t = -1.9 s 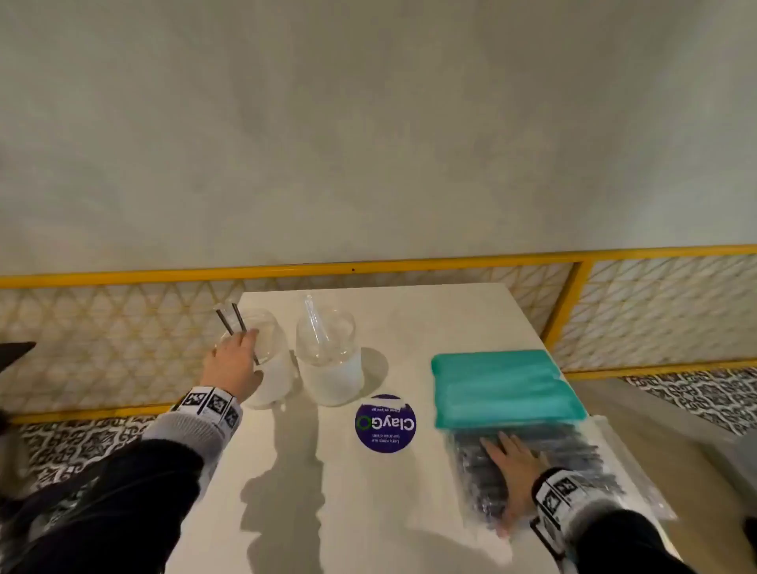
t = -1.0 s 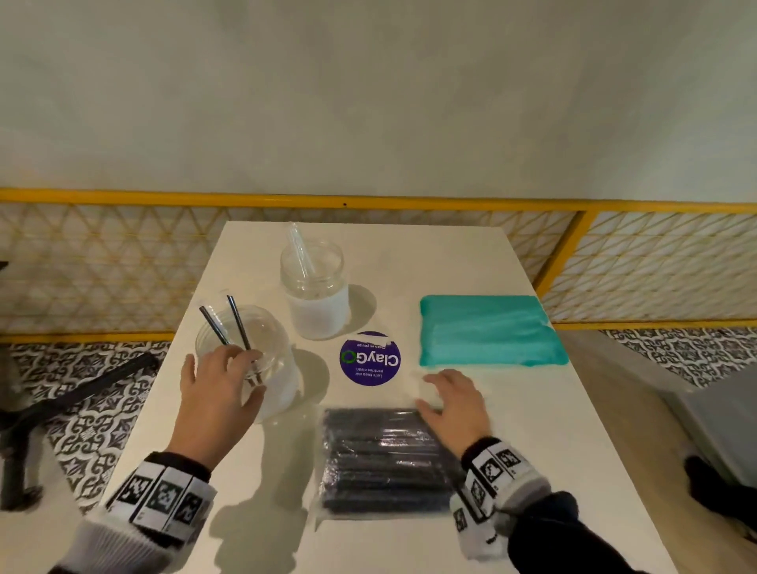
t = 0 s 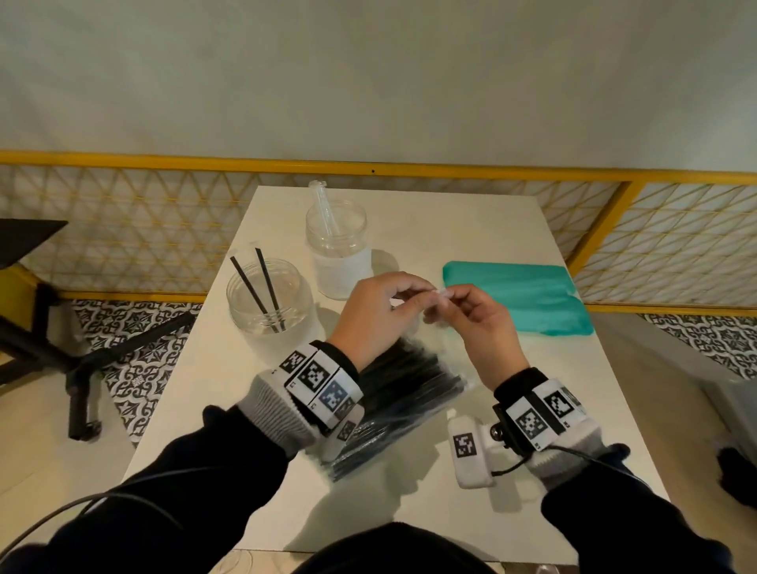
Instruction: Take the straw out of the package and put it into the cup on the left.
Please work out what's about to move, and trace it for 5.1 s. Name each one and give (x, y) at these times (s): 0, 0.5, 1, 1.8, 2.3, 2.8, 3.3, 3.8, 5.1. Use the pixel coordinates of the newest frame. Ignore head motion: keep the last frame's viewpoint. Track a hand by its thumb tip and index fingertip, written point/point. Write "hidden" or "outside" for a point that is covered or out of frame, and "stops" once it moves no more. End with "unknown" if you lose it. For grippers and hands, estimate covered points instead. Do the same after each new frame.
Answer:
clear plastic straw bag: (390, 396) (400, 371) (360, 378) (335, 376) (297, 380) (287, 384) (314, 384) (316, 386) (298, 390)
bunch of wrapped black straws: hidden hidden hidden (341, 376) (308, 315) (272, 253) (254, 285) (254, 285) hidden
bunch of wrapped black straws: hidden hidden hidden hidden hidden hidden (294, 370) (314, 379) (250, 278)
left hand: (436, 295)/(437, 292) (311, 374)/(316, 371) (259, 367)/(261, 367) (240, 368)/(239, 369) (211, 354)/(217, 348) (232, 351)/(220, 350) (239, 357)/(255, 340) (240, 365)/(254, 344) (242, 361)/(254, 337)
right hand: (439, 302)/(438, 301) (498, 302)/(500, 301) (457, 317)/(458, 304) (302, 388)/(300, 368) (262, 327)/(258, 307) (226, 247)/(238, 233) (266, 377)/(271, 367) (293, 392)/(297, 379) (255, 280)/(278, 256)

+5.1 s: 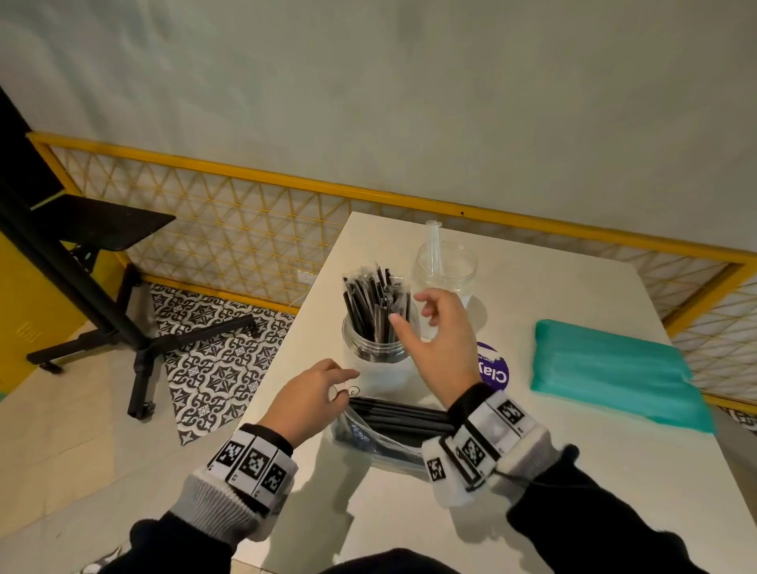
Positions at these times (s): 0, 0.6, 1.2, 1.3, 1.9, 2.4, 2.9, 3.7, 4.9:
clear plastic straw bag: (400, 431) (418, 436) (406, 435) (404, 433) (397, 430) (395, 434) (419, 433) (400, 435) (402, 434)
bunch of wrapped black straws: hidden (406, 422) (418, 387) (421, 364) (405, 276) (389, 301) hidden hidden hidden
bunch of wrapped black straws: hidden hidden hidden hidden hidden hidden (403, 425) (417, 365) (390, 298)
left hand: (350, 388)/(362, 366) (346, 419)/(364, 369) (347, 408)/(360, 360) (346, 408)/(360, 360) (346, 410)/(361, 360) (345, 409)/(360, 360) (344, 423)/(364, 369) (341, 416)/(361, 362) (345, 414)/(364, 363)
right hand: (395, 315)/(417, 294) (381, 440)/(379, 411) (395, 403)/(392, 373) (388, 374)/(389, 346) (377, 269)/(386, 263) (355, 322)/(410, 253) (367, 443)/(368, 413) (384, 363)/(378, 337) (366, 299)/(387, 267)

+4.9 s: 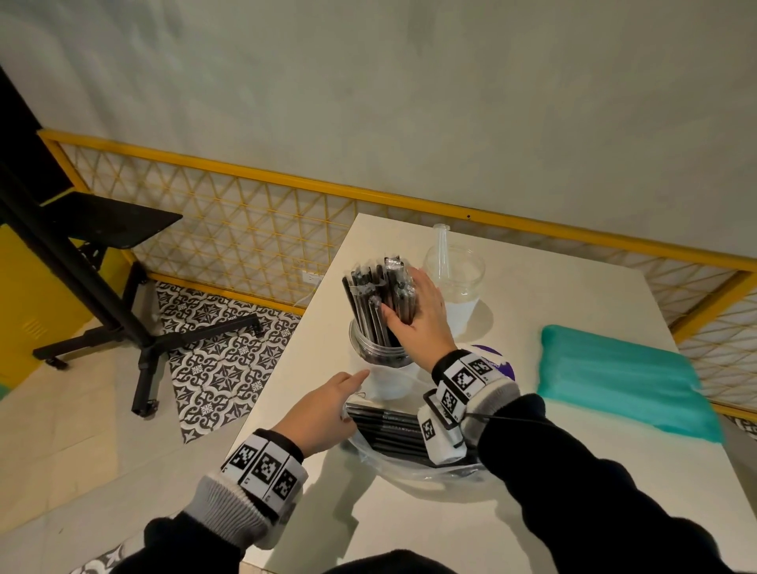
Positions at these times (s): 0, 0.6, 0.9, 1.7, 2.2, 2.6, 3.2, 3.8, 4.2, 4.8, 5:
clear plastic straw bag: (408, 438) (433, 437) (432, 437) (464, 439) (485, 444) (486, 443) (468, 408) stops
bunch of wrapped black straws: hidden (409, 434) (408, 437) (446, 447) (468, 432) (516, 373) (498, 253) (414, 285) (409, 275) hidden hidden
left hand: (351, 417)/(370, 366) (349, 427)/(373, 370) (350, 436)/(372, 379) (376, 439)/(404, 382) (393, 432)/(420, 379) (434, 410)/(436, 376) (389, 331)/(351, 308) (409, 330)/(383, 277) (414, 328)/(376, 271) (415, 341)/(375, 277) (415, 347)/(380, 286)
right hand: (375, 303)/(395, 270) (372, 422)/(373, 407) (378, 456)/(382, 414) (415, 450)/(411, 436) (445, 438)/(433, 422) (486, 375)/(491, 364) (459, 242)/(471, 227) (389, 291)/(393, 279) (381, 282)/(414, 228) (376, 271)/(373, 243) (353, 294)/(349, 273)

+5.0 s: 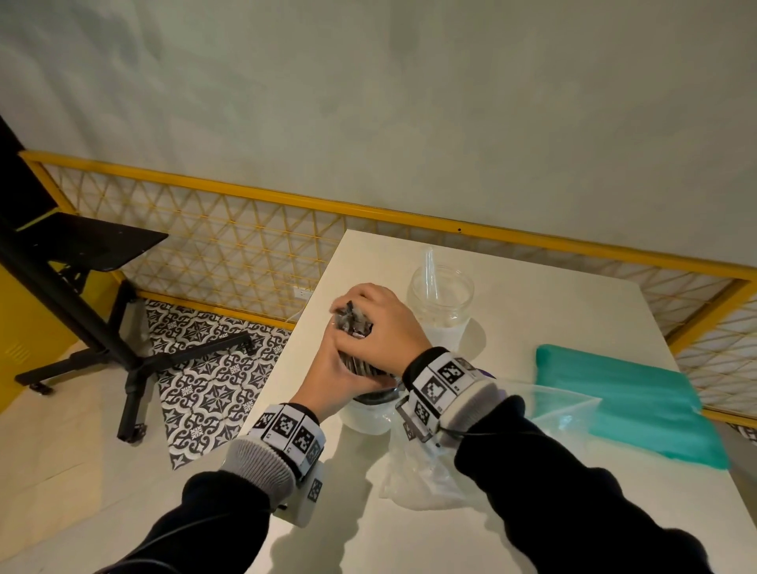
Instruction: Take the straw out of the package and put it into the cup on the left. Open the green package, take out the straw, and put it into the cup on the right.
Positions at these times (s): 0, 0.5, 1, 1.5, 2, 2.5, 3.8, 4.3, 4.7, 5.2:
wide clear jar for black straws: (371, 401) (371, 401) (371, 401) (376, 398) (375, 430) (338, 445) (296, 423) stops
clear jar with clear straws: (441, 308) (441, 308) (441, 308) (441, 308) (441, 308) (441, 308) (455, 310) (482, 314) (474, 406) (498, 496)
clear plastic straw bag: (447, 456) (447, 456) (447, 456) (447, 456) (530, 515) outside outside stops
green plastic package: (627, 404) (627, 404) (627, 404) (627, 404) (627, 404) (627, 404) (602, 399) (593, 382) (621, 397) (590, 467)
left hand: (399, 382)/(362, 314) (393, 380)/(363, 313) (395, 385)/(368, 322) (398, 386)/(364, 316) (400, 422)/(351, 351) (360, 442)/(297, 386) (468, 337)/(453, 306) (478, 338)/(476, 334) (460, 435)/(463, 431) (628, 552)/(567, 418)
right hand: (329, 331)/(326, 306) (327, 330)/(335, 295) (320, 339)/(320, 319) (435, 359)/(458, 345) (488, 540)/(503, 454) outside/(628, 533) (634, 414)/(690, 418) (682, 393)/(684, 385) (672, 365)/(662, 360) (629, 410)/(606, 404)

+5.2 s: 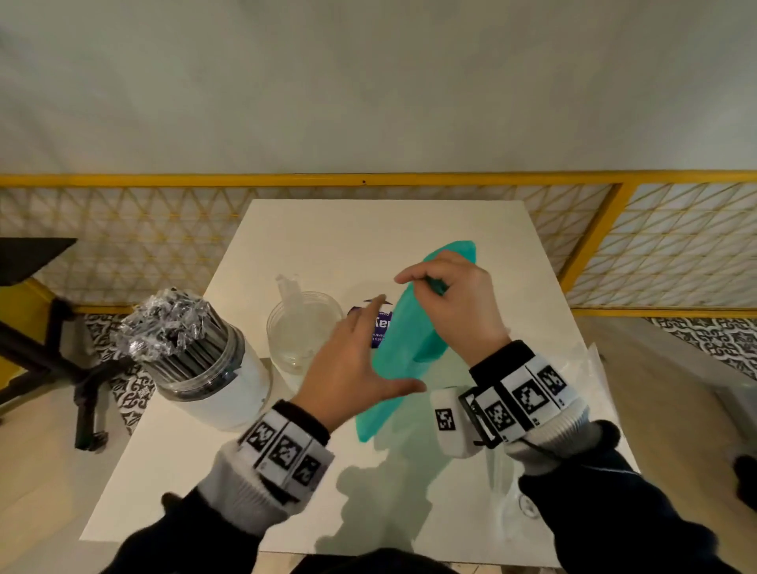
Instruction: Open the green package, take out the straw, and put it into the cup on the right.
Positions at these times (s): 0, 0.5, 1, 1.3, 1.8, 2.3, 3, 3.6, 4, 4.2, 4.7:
green plastic package: (414, 337) (372, 304) (385, 298) (383, 320) (433, 341) (448, 319) (431, 323) (434, 322) (430, 320) (438, 313) (433, 324)
left hand: (425, 385)/(388, 300) (349, 293)/(341, 270) (314, 233)/(298, 208) (413, 248)/(430, 210) (444, 250)/(444, 261) (436, 283)/(417, 273) (442, 235)/(434, 238) (403, 266)/(399, 243) (365, 229)/(377, 222) (366, 206)/(369, 187) (367, 223)/(377, 220)
right hand: (420, 279)/(396, 276) (404, 298)/(446, 263) (384, 323)/(408, 294) (390, 337)/(410, 296) (448, 369)/(459, 324) (456, 352)/(469, 313) (459, 326)/(478, 265) (496, 235)/(486, 229) (511, 229)/(499, 223) (525, 203)/(537, 195) (523, 234)/(510, 233)

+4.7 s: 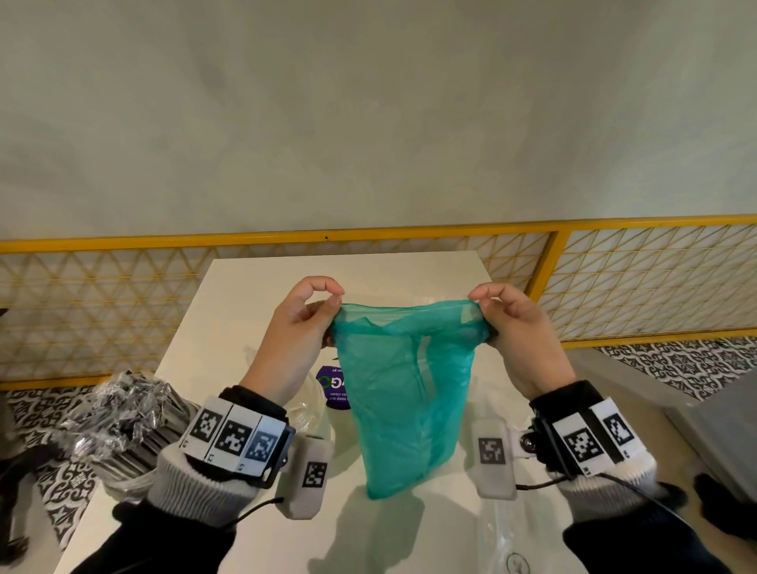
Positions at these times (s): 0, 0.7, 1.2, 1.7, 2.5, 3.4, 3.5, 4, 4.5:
green plastic package: (406, 388) (409, 389) (412, 369) (402, 383) (396, 390) (399, 400) (399, 399) (400, 403) (398, 406)
left hand: (336, 297)/(346, 294) (351, 324)/(367, 294) (350, 327)/(364, 263) (346, 349)/(369, 293) (333, 306)/(344, 291) (345, 322)/(334, 334) (349, 324)/(333, 334) (352, 317)/(346, 329) (364, 336)/(365, 340)
right hand: (480, 299)/(469, 300) (476, 300)/(461, 291) (484, 280)/(476, 262) (470, 304)/(477, 282) (426, 335)/(420, 325) (424, 350)/(421, 329) (422, 353)/(419, 329) (423, 335)/(418, 327) (420, 362)/(409, 337)

